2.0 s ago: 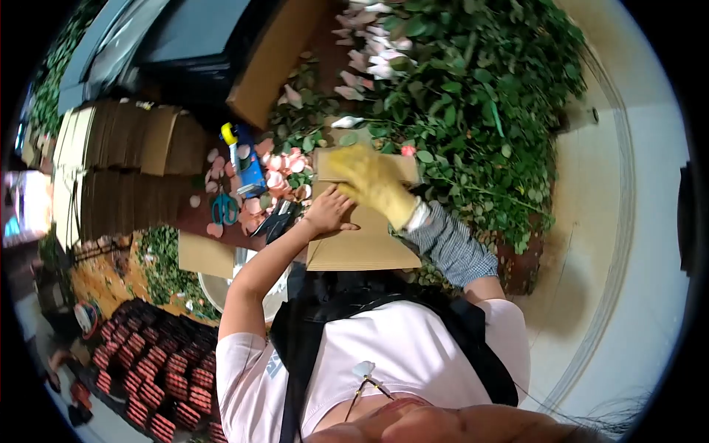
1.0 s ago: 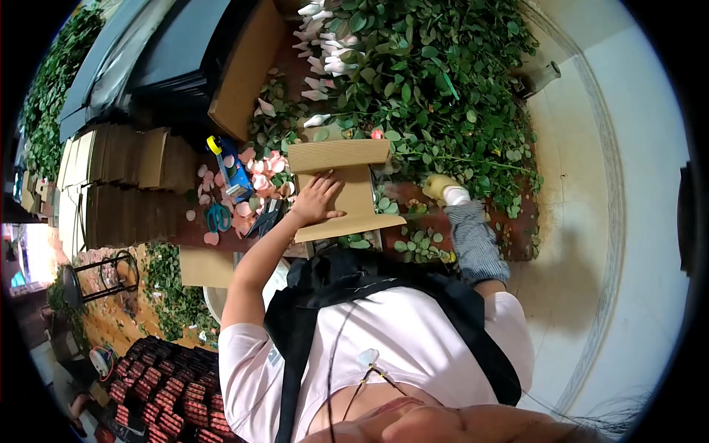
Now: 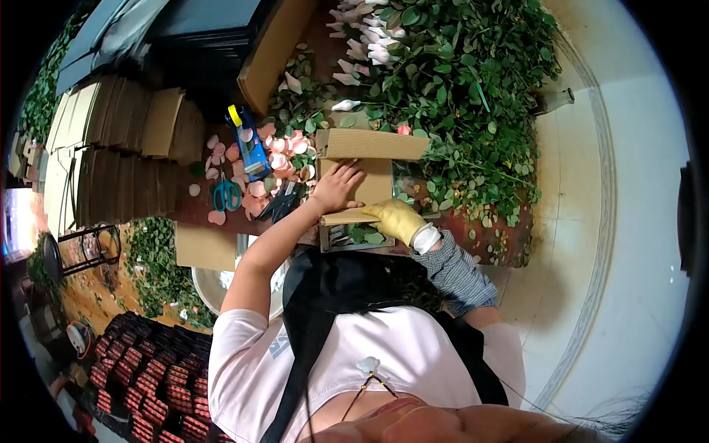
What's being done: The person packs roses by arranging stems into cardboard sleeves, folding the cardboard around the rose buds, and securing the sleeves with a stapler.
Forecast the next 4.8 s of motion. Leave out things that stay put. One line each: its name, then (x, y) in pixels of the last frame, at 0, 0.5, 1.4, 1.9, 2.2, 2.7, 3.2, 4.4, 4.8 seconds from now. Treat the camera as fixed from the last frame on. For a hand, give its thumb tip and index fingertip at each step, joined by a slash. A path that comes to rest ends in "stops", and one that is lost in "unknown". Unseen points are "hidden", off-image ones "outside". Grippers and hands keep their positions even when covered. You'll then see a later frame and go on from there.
large corrugated cardboard sheet: (363, 184) (363, 205) (350, 198) (351, 207) (349, 202) (358, 196) stops
small cardboard insert: (163, 123) (163, 123) (163, 123) (200, 132) (330, 198) (337, 200) (336, 184) (359, 174) (359, 174)
left hand: (362, 205)/(362, 170) (357, 216)/(360, 187) (185, 133)/(162, 118) (197, 164)/(195, 147) (319, 198)/(318, 204) (326, 199)/(314, 200) (341, 210)/(339, 195) (356, 173)/(362, 192) (352, 193)/(350, 191)
right hand: (372, 226)/(363, 211) (374, 209)/(360, 193) (365, 215)/(355, 179) (366, 203)/(356, 181) (363, 200)/(353, 181) (352, 200)/(342, 182) (380, 247)/(366, 225) (449, 208)/(440, 201) (465, 159)/(465, 148)

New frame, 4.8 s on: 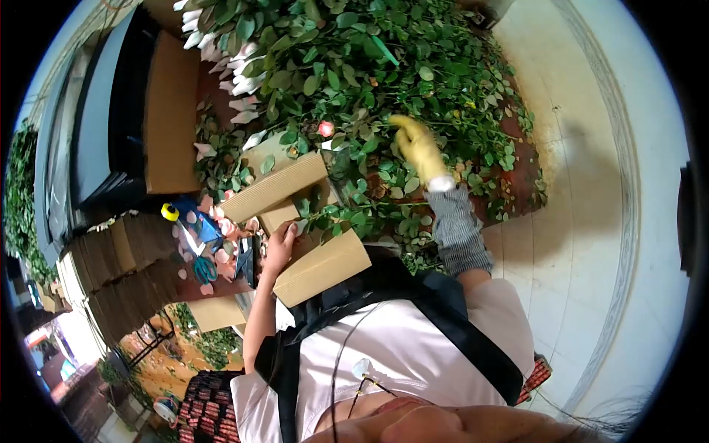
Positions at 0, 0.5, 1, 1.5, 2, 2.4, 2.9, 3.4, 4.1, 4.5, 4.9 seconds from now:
pink rose with bare bud: (379, 126) (386, 129) (361, 222) (355, 229) hidden hidden hidden hidden hidden hidden hidden
rose with white bud net: (390, 144) (390, 144) (390, 144) (401, 111) (355, 211) (354, 212) (358, 208) (360, 211) hidden hidden hidden
rose with white bud net: hidden hidden hidden hidden hidden hidden (348, 65) (313, 137) (349, 198) (360, 201) (356, 206)
left hand: (295, 227)/(297, 223) (292, 220)/(296, 219) (301, 246)/(301, 227) (296, 243)/(296, 231) (299, 247)/(294, 227) (296, 243)/(296, 231) (298, 241)/(288, 216) (296, 239)/(287, 217) (297, 243)/(284, 230) (299, 240)/(288, 218) (298, 239)/(287, 220)
right hand: (398, 135)/(393, 121) (435, 143)/(427, 132) (371, 224)/(364, 212) (428, 113)/(424, 104) (376, 200)/(371, 193) (375, 205)/(368, 195) (387, 55)/(388, 51) (399, 110)/(387, 102) (403, 182)/(407, 186) (364, 106)/(357, 87) (354, 65)/(351, 59)

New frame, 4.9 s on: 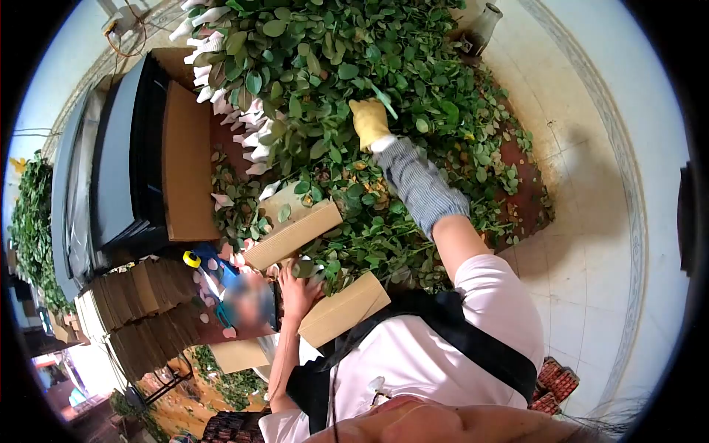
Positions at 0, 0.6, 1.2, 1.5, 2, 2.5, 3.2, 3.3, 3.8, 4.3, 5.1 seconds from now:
rose with white bud net: (371, 248) (362, 241) (341, 242) (330, 242) (330, 242) (330, 242) (326, 245) (322, 247) (328, 243) (318, 249) (318, 249)
rose with white bud net: (338, 111) (359, 169) (352, 238) (325, 241) (325, 241) (325, 241) (325, 241) (325, 241) (324, 241) (332, 237) (323, 242)
left hand: (318, 283)/(306, 266) (319, 287)/(312, 259) (317, 286)/(305, 269) (283, 291)/(284, 291) (295, 287)/(298, 287) (298, 273)/(298, 277) (293, 267)/(290, 263) (282, 272)/(281, 271) (295, 268)/(292, 269) (271, 339)/(264, 339) (290, 289)/(285, 281)
right hand: (357, 113)/(353, 107) (429, 178)/(413, 167) (381, 231)/(383, 231) (338, 276)/(315, 265) (330, 271)/(330, 269) (322, 263)/(323, 259) (323, 256)/(325, 249) (322, 252)/(323, 245) (321, 250)/(321, 244) (322, 263)/(322, 246) (313, 262)/(305, 246)

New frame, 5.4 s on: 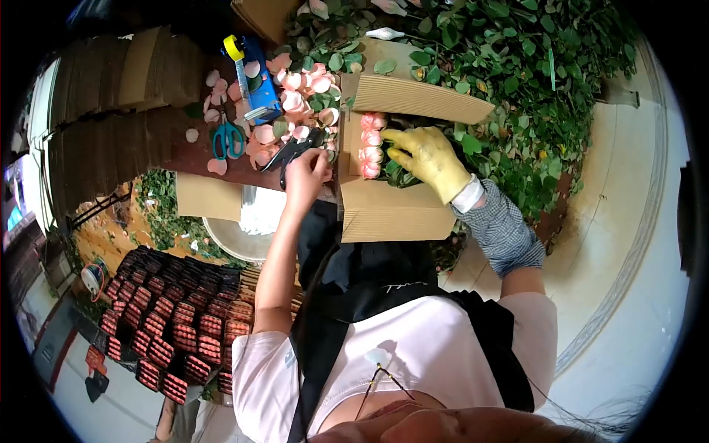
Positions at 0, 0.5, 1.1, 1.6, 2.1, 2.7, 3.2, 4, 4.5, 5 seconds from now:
large corrugated cardboard sheet: hidden hidden hidden hidden hidden outside outside (416, 103) (405, 100) (404, 112)
left hand: (327, 155)/(326, 155) (341, 160)/(344, 152) (366, 172)/(365, 155) (359, 138)/(348, 119) (361, 137)/(351, 121) (378, 150)/(373, 142) (381, 154)/(373, 141) (366, 153)/(362, 162) (349, 158)/(335, 155) (401, 116)/(388, 110)
right hand: (388, 153)/(389, 136) (374, 172)/(382, 158) (387, 141)/(394, 130) (380, 146)/(391, 138) (380, 139)/(386, 130) (338, 88)/(331, 44) outside (393, 178)/(378, 159) (384, 174)/(371, 132) (387, 163)/(378, 138)

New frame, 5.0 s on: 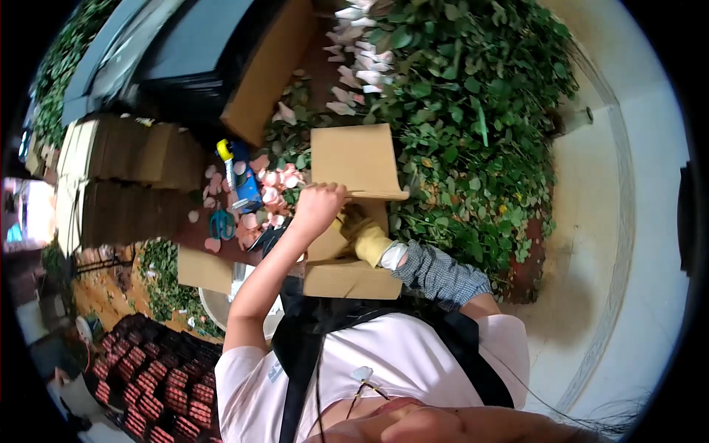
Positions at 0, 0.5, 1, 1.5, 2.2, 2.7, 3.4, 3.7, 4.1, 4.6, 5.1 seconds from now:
small cardboard insert: (156, 153) (162, 148) (234, 198) (326, 230) (328, 220) (328, 220) (328, 220) (316, 211) stops
bunch of roses with white bud nets: hidden hidden hidden hidden (484, 34) (474, 19) (457, 128) (403, 236) (399, 234) (396, 235) (393, 231)
left hand: (347, 201)/(336, 197) (167, 158)/(150, 144) (227, 194)/(227, 185) (327, 227)/(315, 227) (339, 256)/(337, 238) (341, 257)/(339, 237) (342, 256)/(338, 233) (320, 230)/(327, 227) (334, 244)/(337, 225) (320, 231)/(328, 222) (333, 248)/(342, 230)
right hand: (346, 241)/(338, 222) (347, 251)/(332, 215) (341, 251)/(331, 218) (348, 231)/(346, 222) (435, 172)/(426, 150) (503, 36)/(514, 27) (518, 189)/(521, 173) (448, 256)/(450, 237) (411, 237)/(418, 234) (418, 243)/(424, 240) (415, 236)/(420, 235)

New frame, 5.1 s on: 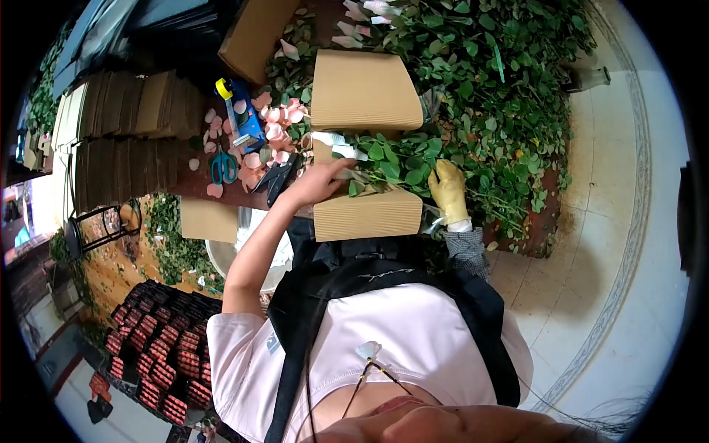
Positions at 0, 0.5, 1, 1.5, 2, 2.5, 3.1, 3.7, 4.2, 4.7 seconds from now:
rose with white bud net: hidden hidden hidden hidden hidden (445, 82) (490, 105) (416, 157) stops
left hand: (343, 182)/(353, 163) (340, 183)/(343, 177) (346, 188)/(352, 171) (348, 174)/(354, 165) (350, 179)/(348, 152) stops
right hand: (431, 171)/(436, 170) (443, 172)/(443, 171) (434, 180)/(434, 178) (430, 186)/(432, 176) (445, 167)/(451, 153) (483, 111)/(487, 113) (563, 205)/(566, 181) (506, 201)/(506, 186) (452, 186)/(457, 168) (453, 186)/(458, 170)

